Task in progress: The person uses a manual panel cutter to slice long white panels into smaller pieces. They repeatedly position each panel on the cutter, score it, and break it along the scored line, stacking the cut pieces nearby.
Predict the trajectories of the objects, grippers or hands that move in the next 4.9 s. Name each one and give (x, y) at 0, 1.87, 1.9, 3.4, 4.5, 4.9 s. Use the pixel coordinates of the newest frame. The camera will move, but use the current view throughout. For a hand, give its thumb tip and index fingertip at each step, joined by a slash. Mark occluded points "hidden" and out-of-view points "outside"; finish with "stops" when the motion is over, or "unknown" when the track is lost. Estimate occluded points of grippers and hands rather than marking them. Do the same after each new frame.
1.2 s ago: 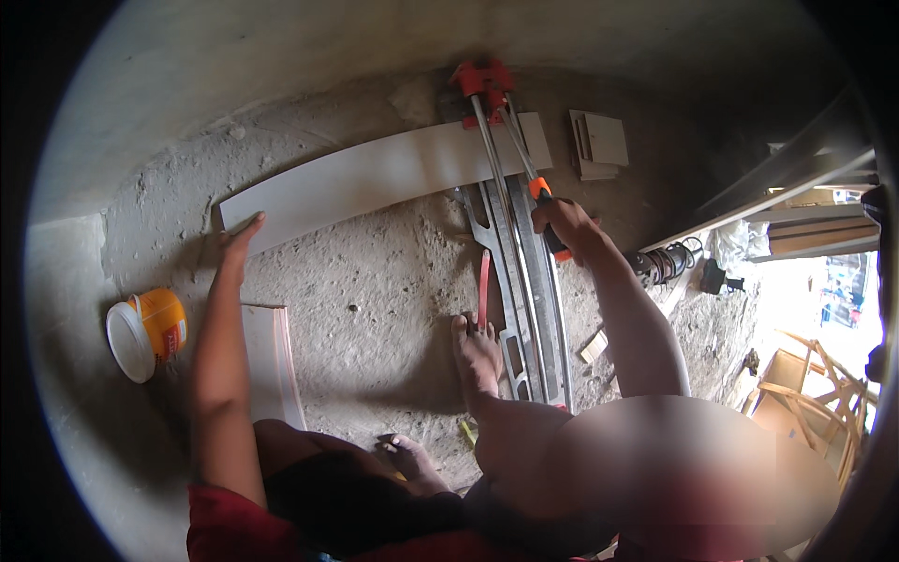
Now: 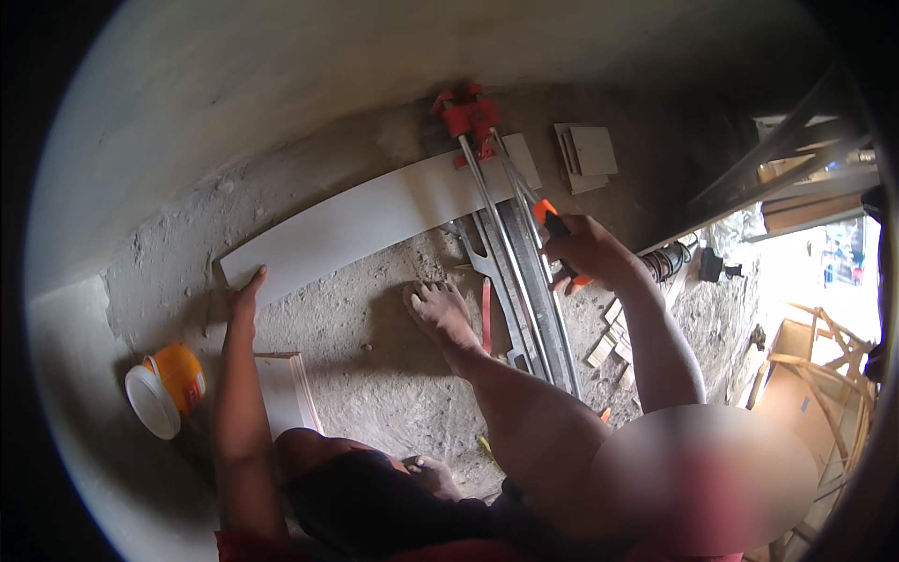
long white tile panel: (368, 214) (355, 226) (356, 226) (301, 392) (294, 454) (295, 436)
tile cutter's red sliding carriage with lever handle: (517, 177) (531, 298) (531, 298) hidden hidden hidden
small white tile offcut: (520, 162) (598, 158) (599, 158) hidden hidden hidden
left hand: (267, 271)/(250, 275) (261, 274)/(242, 281) (261, 274)/(242, 281) (318, 466)/(320, 466) (333, 524)/(333, 529) (320, 508)/(338, 506)
right hand: (547, 258)/(547, 246) (628, 177)/(630, 174) (627, 179)/(629, 177) (320, 333)/(332, 327) (305, 412)/(314, 409) (263, 357)/(269, 338)

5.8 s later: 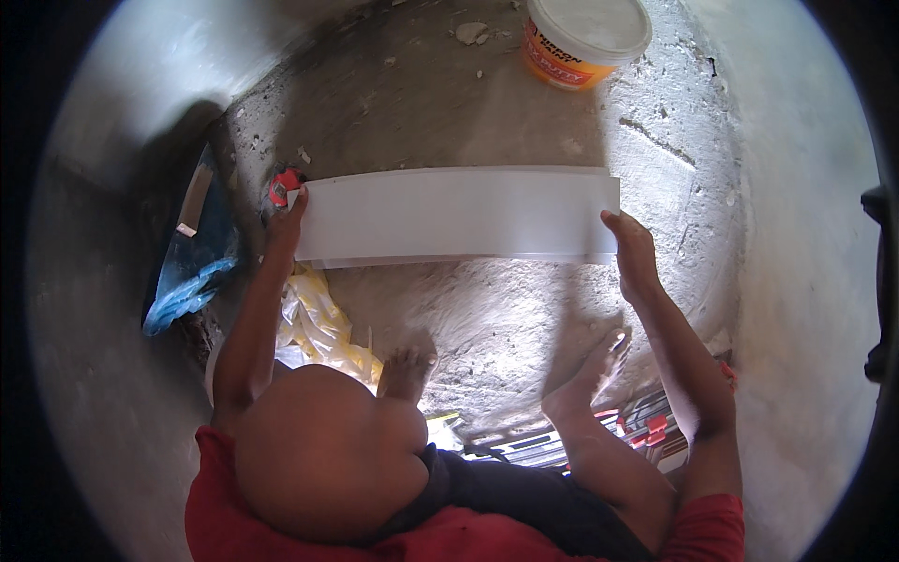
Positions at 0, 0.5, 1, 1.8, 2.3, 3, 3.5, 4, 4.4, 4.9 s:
long white tile panel: (457, 215) (454, 215) (460, 214) (450, 216) (441, 225) (435, 290) hidden hidden hidden hidden
stack of long white tile panels: (457, 225) (455, 222) (459, 221) (459, 221) (456, 224) (451, 259) (455, 286) (459, 297) (471, 291) (461, 259)
left hand: (303, 190)/(294, 215) (297, 182)/(299, 206) (299, 184)/(290, 203) (313, 199)/(322, 206) (308, 213)/(323, 213) (261, 264)/(289, 244) (261, 280)/(288, 265) (267, 290)/(291, 281) (259, 289)/(290, 265) (260, 267)/(280, 250)
right hand: (606, 212)/(596, 208) (612, 199)/(600, 216) (615, 191)/(601, 209) (583, 203)/(592, 184) (585, 218)/(587, 184) (592, 292)/(625, 222) (597, 302)/(642, 245) (594, 321)/(631, 261) (585, 322)/(621, 268) (575, 320)/(606, 263)

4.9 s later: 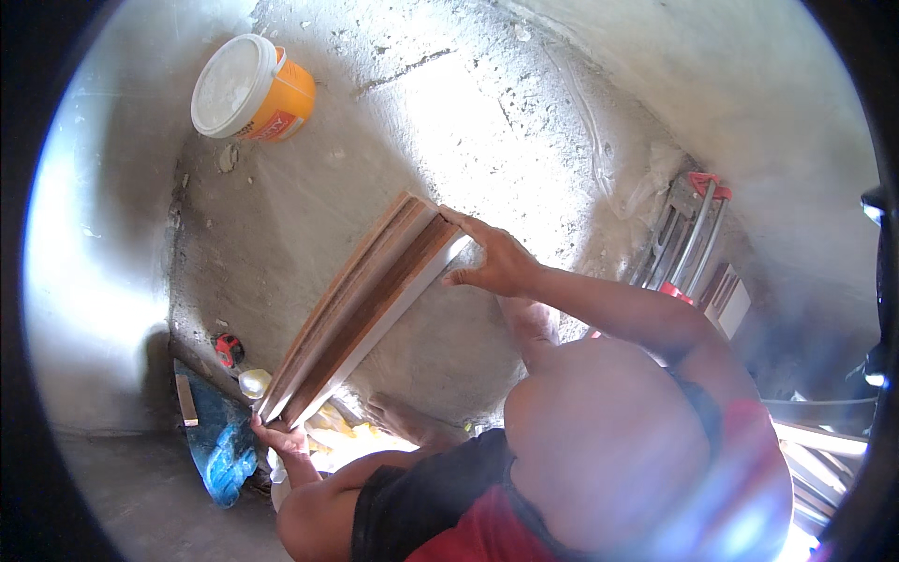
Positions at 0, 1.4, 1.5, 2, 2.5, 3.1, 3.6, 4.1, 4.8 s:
stack of long white tile panels: (360, 306) (365, 316) (369, 316) (363, 336) (361, 341) (364, 334) (363, 335) (357, 322) (386, 327)
left hand: (249, 415)/(259, 394) (256, 422)/(269, 403) (258, 424)/(270, 404) (278, 428)/(281, 404) (280, 417)/(287, 393) (279, 411)/(286, 389) (281, 414)/(286, 396) (275, 412)/(280, 398) (276, 395)/(287, 385)
right hand: (441, 288)/(445, 211) (455, 272)/(457, 211) (457, 271)/(447, 194) (473, 258)/(435, 210) (473, 258)/(438, 207) (502, 172)/(466, 166) (482, 181)/(451, 185) (475, 189)/(456, 181) (545, 132)/(533, 135)

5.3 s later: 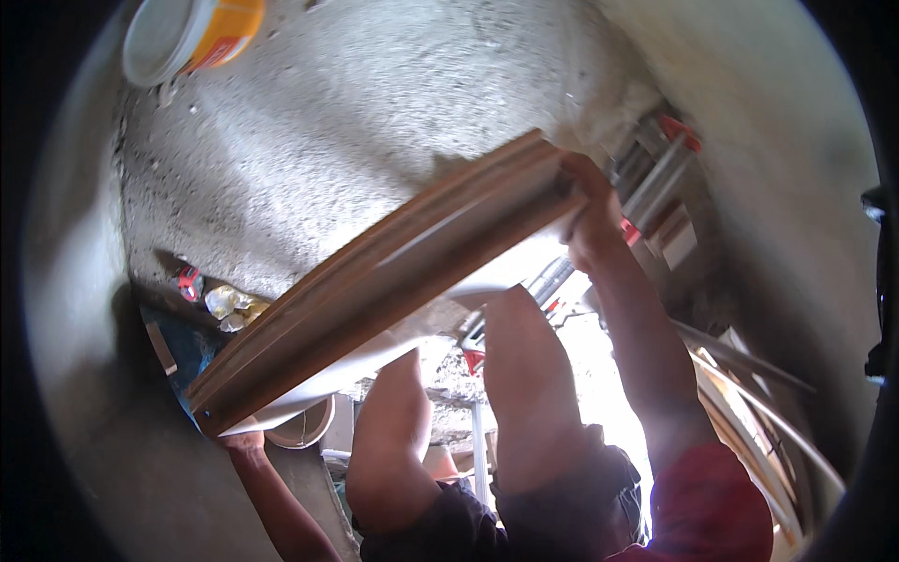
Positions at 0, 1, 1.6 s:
stack of long white tile panels: (386, 288) (438, 328) (531, 406)
left hand: (196, 400)/(209, 375) (193, 402)/(207, 377) (212, 439)/(230, 402)
right hand: (574, 148)/(544, 157) (650, 195)/(603, 198) (682, 341)/(655, 333)

